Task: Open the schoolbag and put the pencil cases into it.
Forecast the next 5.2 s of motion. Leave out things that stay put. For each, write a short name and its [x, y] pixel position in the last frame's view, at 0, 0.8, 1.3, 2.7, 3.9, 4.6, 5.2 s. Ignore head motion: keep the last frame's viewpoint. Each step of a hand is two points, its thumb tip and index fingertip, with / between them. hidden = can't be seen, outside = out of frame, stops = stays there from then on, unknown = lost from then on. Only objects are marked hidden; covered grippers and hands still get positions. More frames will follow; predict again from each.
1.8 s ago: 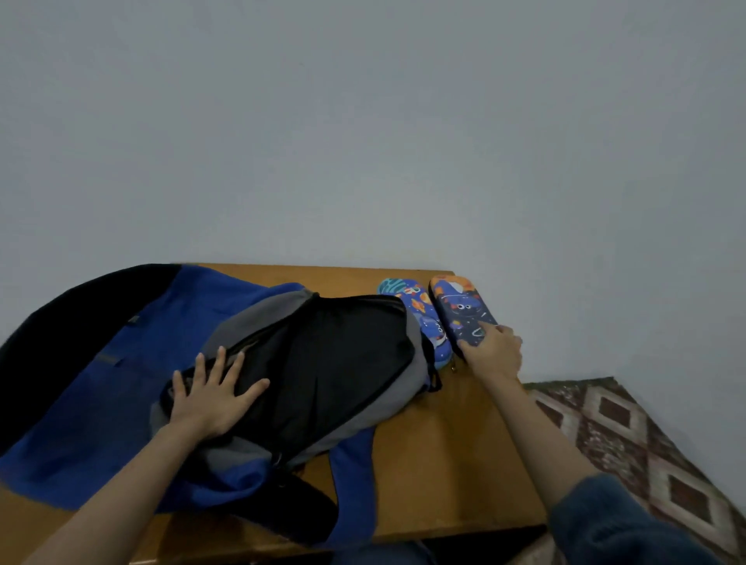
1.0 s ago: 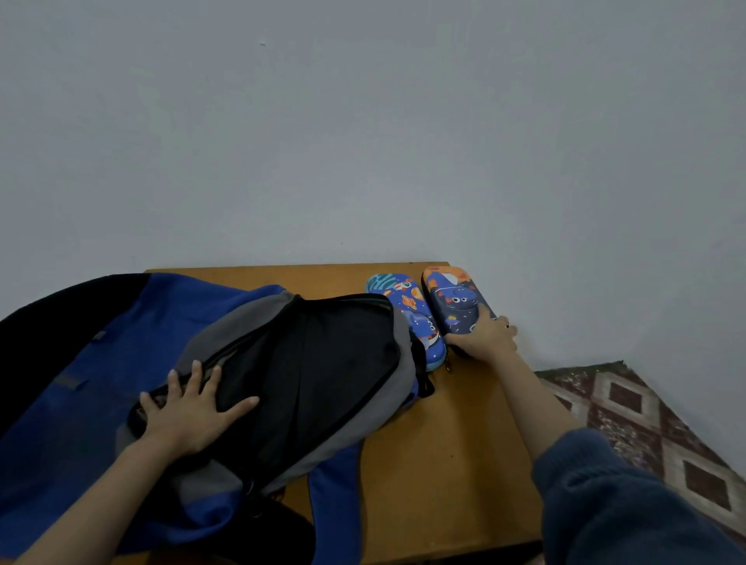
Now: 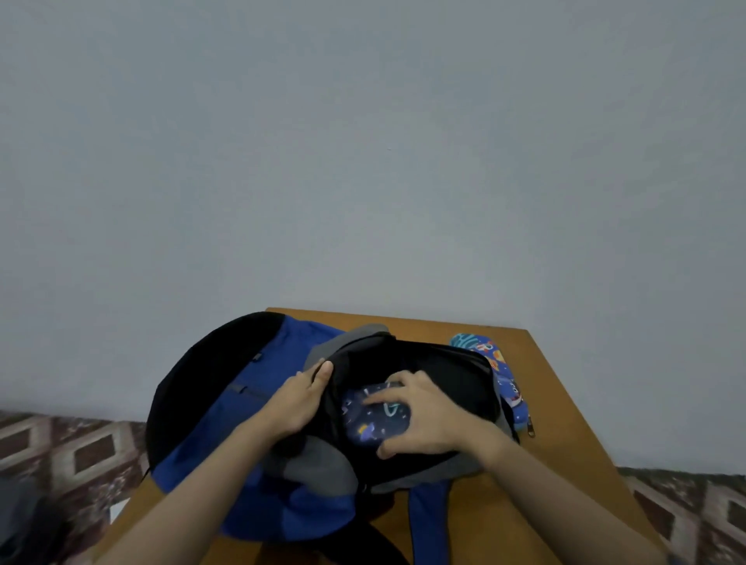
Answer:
blue, grey and black backpack: [317, 422] [294, 433] [292, 427] [300, 422] [315, 436] [313, 427] [311, 423]
dark navy space pencil case: [367, 414] [360, 446] [360, 446] [360, 446] hidden hidden hidden
bright blue colourful pencil case: [499, 375] [499, 375] [487, 368] [370, 386] hidden hidden hidden
left hand: [329, 362]/[328, 368] [320, 403]/[322, 384] [322, 402]/[324, 384] [316, 377]/[314, 353] [393, 466]/[388, 446] [334, 454]/[310, 485] [336, 447]/[322, 474]
right hand: [372, 456]/[361, 398] [514, 384]/[535, 409] [492, 391]/[506, 400] [390, 382]/[394, 361] [477, 386]/[462, 383] [350, 539]/[353, 533] [352, 498]/[363, 526]

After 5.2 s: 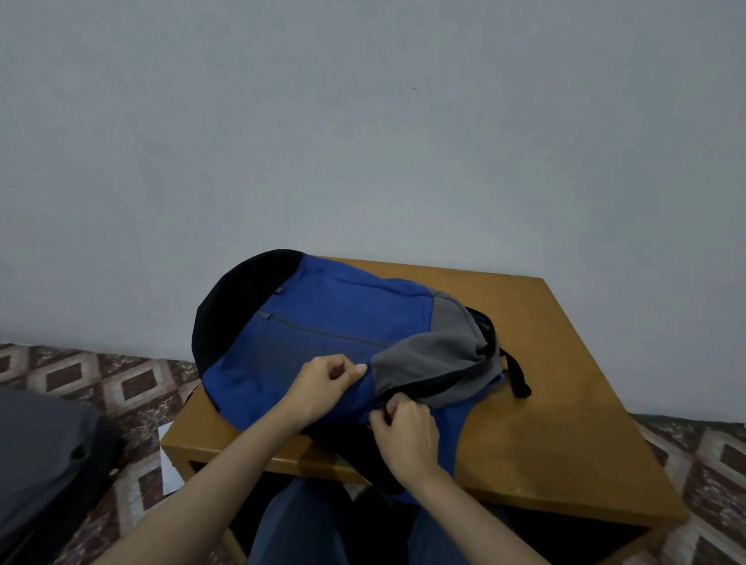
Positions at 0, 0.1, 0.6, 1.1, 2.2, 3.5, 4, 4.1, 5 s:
blue, grey and black backpack: [340, 345] [340, 344] [335, 333] [305, 330] [289, 351] [329, 355] [349, 350] [360, 356] [398, 372]
left hand: [364, 365]/[352, 385] [374, 396]/[359, 391] [354, 372]/[342, 362] [391, 400]/[384, 358] [411, 407]/[393, 417] [313, 333]/[306, 310] [343, 332]/[321, 326] [361, 337]/[329, 353] [327, 310]/[308, 328]
right hand: [378, 406]/[388, 426] [383, 401]/[384, 421] [428, 359]/[427, 379] [405, 368]/[409, 394] [422, 354]/[422, 369] [328, 399]/[300, 382] [396, 354]/[391, 350] [416, 342]/[415, 339] [455, 345]/[483, 354]

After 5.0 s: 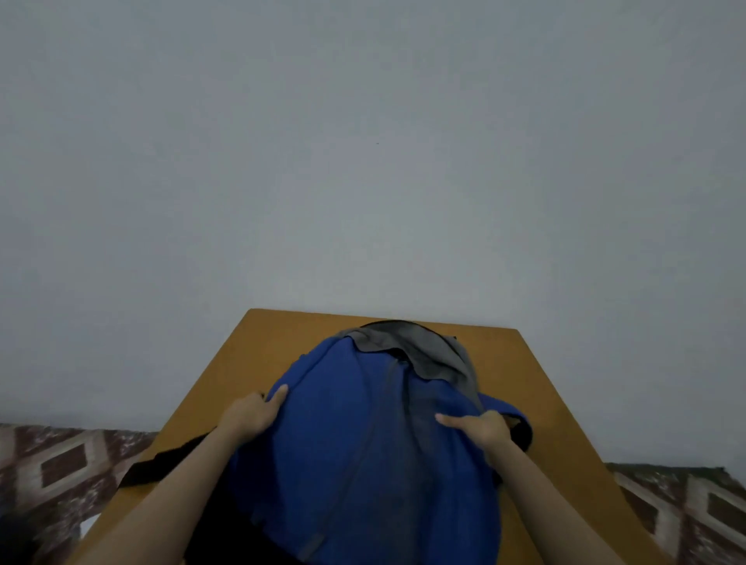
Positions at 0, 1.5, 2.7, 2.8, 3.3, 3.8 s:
blue, grey and black backpack: [367, 454] [365, 352] [360, 227] [363, 214] [367, 236] [364, 238]
left hand: [285, 382]/[264, 402] [288, 306]/[289, 303] [324, 259]/[311, 233] [326, 250]/[314, 225] [325, 267]/[316, 265] [329, 257]/[287, 224]
right hand: [430, 419]/[461, 425] [450, 300]/[444, 299] [396, 257]/[396, 247] [395, 250]/[397, 239] [394, 271]/[397, 263] [396, 261]/[431, 241]

